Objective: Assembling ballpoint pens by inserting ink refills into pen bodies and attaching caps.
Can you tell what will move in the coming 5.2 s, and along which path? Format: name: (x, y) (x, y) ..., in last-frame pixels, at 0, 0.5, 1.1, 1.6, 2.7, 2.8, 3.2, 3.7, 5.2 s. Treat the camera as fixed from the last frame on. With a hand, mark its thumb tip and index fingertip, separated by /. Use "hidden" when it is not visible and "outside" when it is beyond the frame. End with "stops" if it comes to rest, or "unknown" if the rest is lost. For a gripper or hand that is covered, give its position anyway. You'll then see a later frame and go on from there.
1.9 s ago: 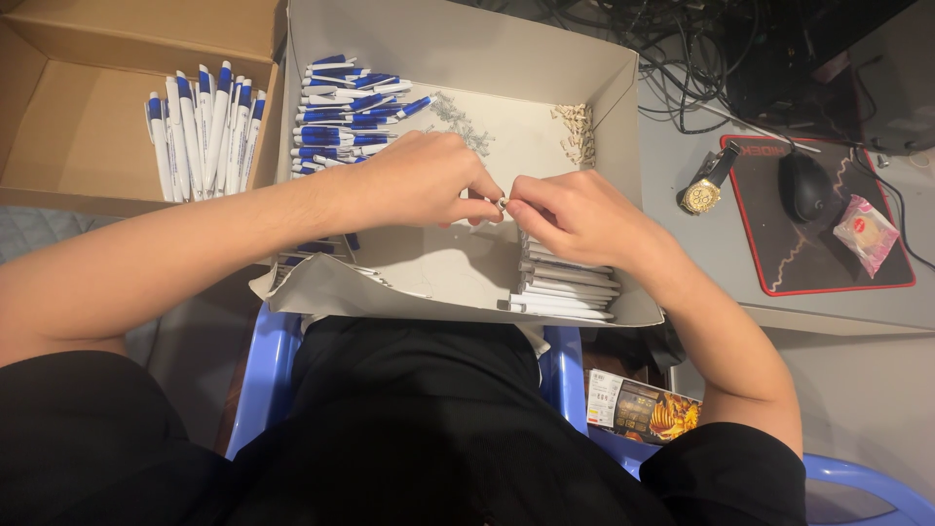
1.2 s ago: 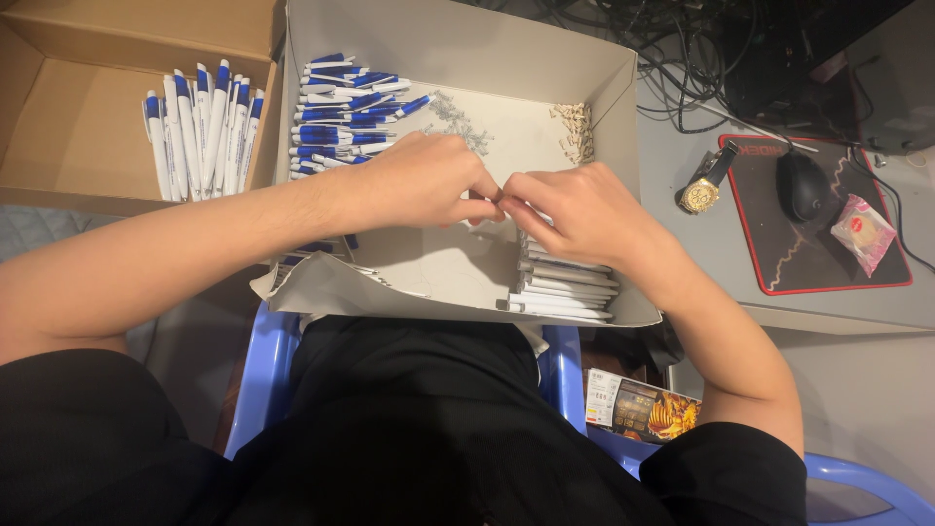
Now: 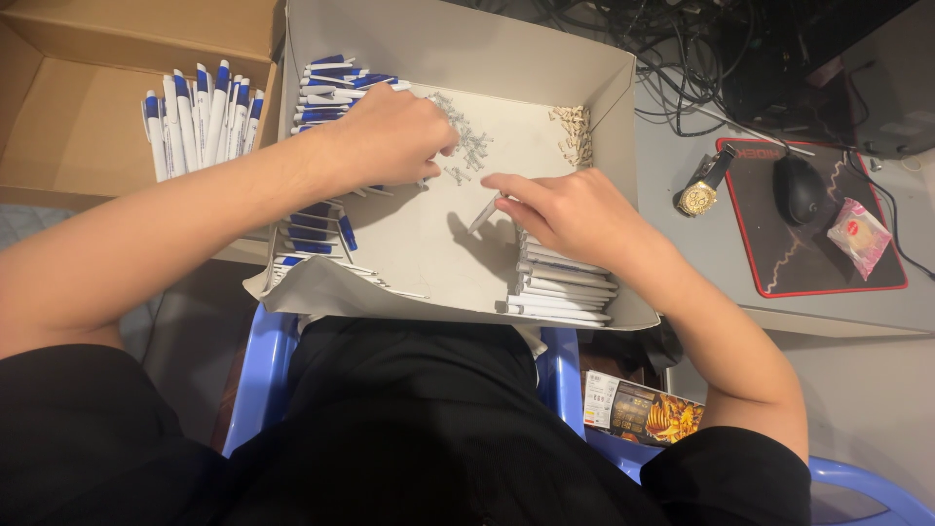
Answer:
white pen barrel: (485, 213) (487, 216) (498, 216) (509, 214) (522, 171) (521, 169) (519, 175) (533, 191) (504, 210)
blue pen grip section with refill: hidden (426, 164) (428, 164) (431, 161) (468, 138) (470, 142) (480, 154) (476, 175) (430, 194)
left hand: (427, 160)/(433, 154) (429, 185)/(416, 154) (409, 164)/(420, 150) (392, 149)/(412, 148) (440, 137)/(452, 125) (443, 139)/(454, 129) (454, 148)/(466, 141) (470, 183)/(467, 169) (444, 199)/(446, 210)
right hand: (505, 203)/(490, 184) (499, 215)/(483, 210) (497, 214)/(491, 218) (505, 200)/(528, 217) (520, 177)/(507, 187) (519, 177)/(504, 187) (517, 182)/(500, 187) (512, 191)/(499, 193) (538, 233)/(526, 228)

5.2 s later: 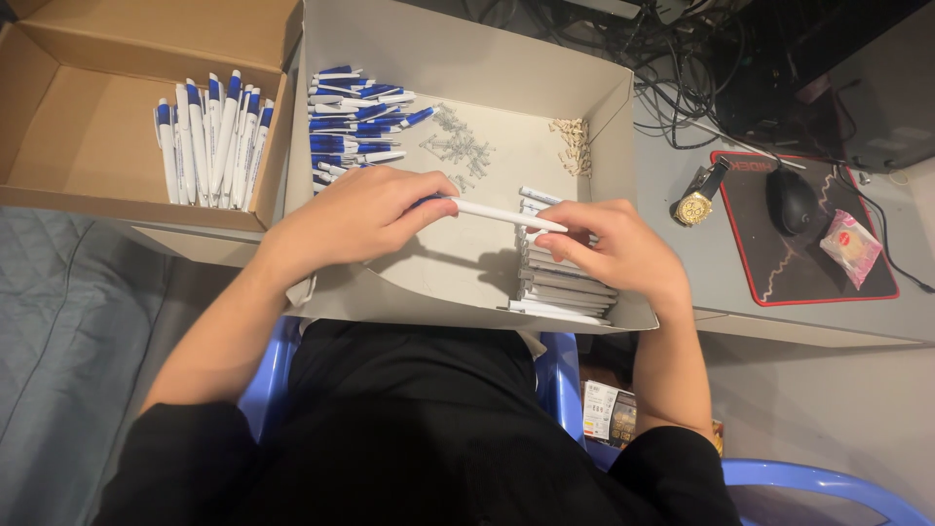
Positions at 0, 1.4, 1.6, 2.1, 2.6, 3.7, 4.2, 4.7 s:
blue pen grip section with refill: (435, 200) (441, 222) (442, 222) (443, 218) hidden (438, 221) stops
left hand: (450, 205)/(451, 216) (462, 242)/(474, 220) (464, 241)/(472, 222) (462, 226)/(468, 226) (458, 220)/(470, 228) (464, 239)/(465, 220) (465, 244)/(468, 222) (465, 231)/(469, 217)
right hand: (540, 239)/(528, 234) (535, 228)/(553, 268) (537, 228)/(556, 272) (536, 245)/(533, 222) (543, 240)/(537, 227) (542, 236)/(531, 242) (538, 228)/(552, 263) (537, 243)/(529, 228)

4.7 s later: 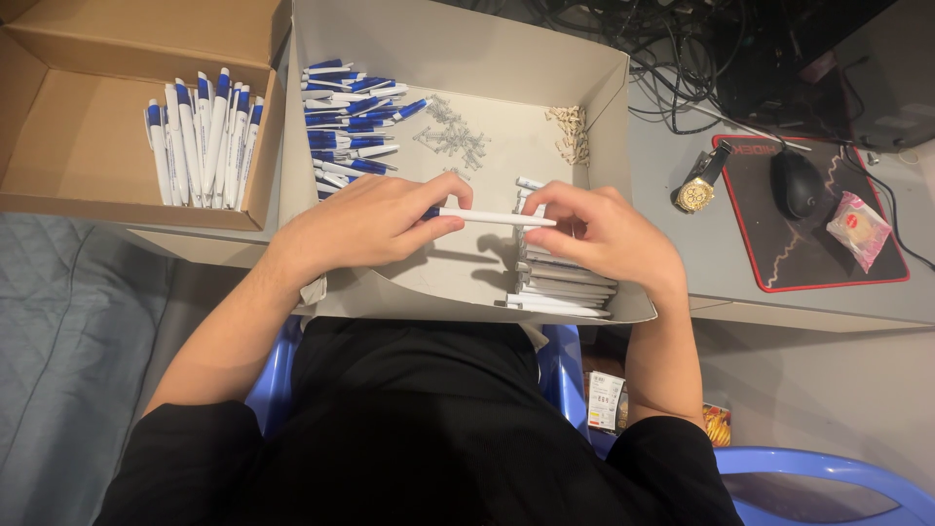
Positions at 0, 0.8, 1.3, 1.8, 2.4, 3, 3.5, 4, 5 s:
right hand: (532, 235)/(524, 220) (538, 234)/(530, 221) (536, 231)/(525, 227) (535, 221)/(531, 242) (534, 239)/(529, 218) (534, 236)/(529, 225) (535, 233)/(527, 226) (534, 229)/(524, 231) (531, 230)/(528, 243)

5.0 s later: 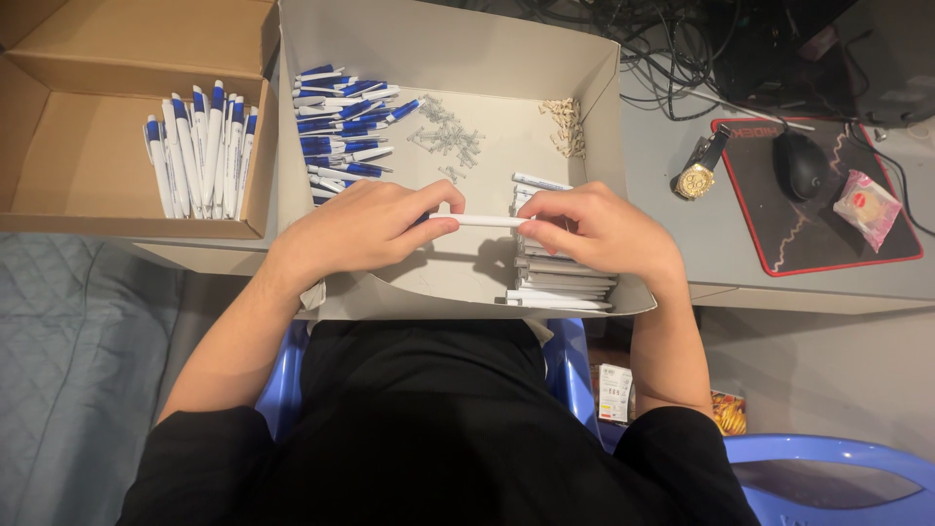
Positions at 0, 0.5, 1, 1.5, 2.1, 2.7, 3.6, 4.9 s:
white pen barrel: (486, 221) (491, 221) (487, 233) (490, 232) (487, 231) (484, 232) (482, 249) (178, 109)
blue pen grip section with refill: (422, 218) (423, 226) (425, 234) (424, 232) (423, 231) (422, 230) (421, 248) (160, 42)
left hand: (452, 226)/(452, 217) (449, 221)/(449, 226) (456, 250)/(455, 234) (448, 229)/(460, 236) (455, 241)/(455, 236) (455, 241)/(455, 229) (450, 264)/(449, 249) (182, 47)/(135, 109)
right hand: (525, 225)/(523, 238) (524, 230)/(517, 237) (529, 235)/(535, 258) (524, 232)/(549, 262) (522, 238)/(519, 250) (522, 233)/(543, 261) (523, 253)/(540, 280) (518, 269)/(519, 272)

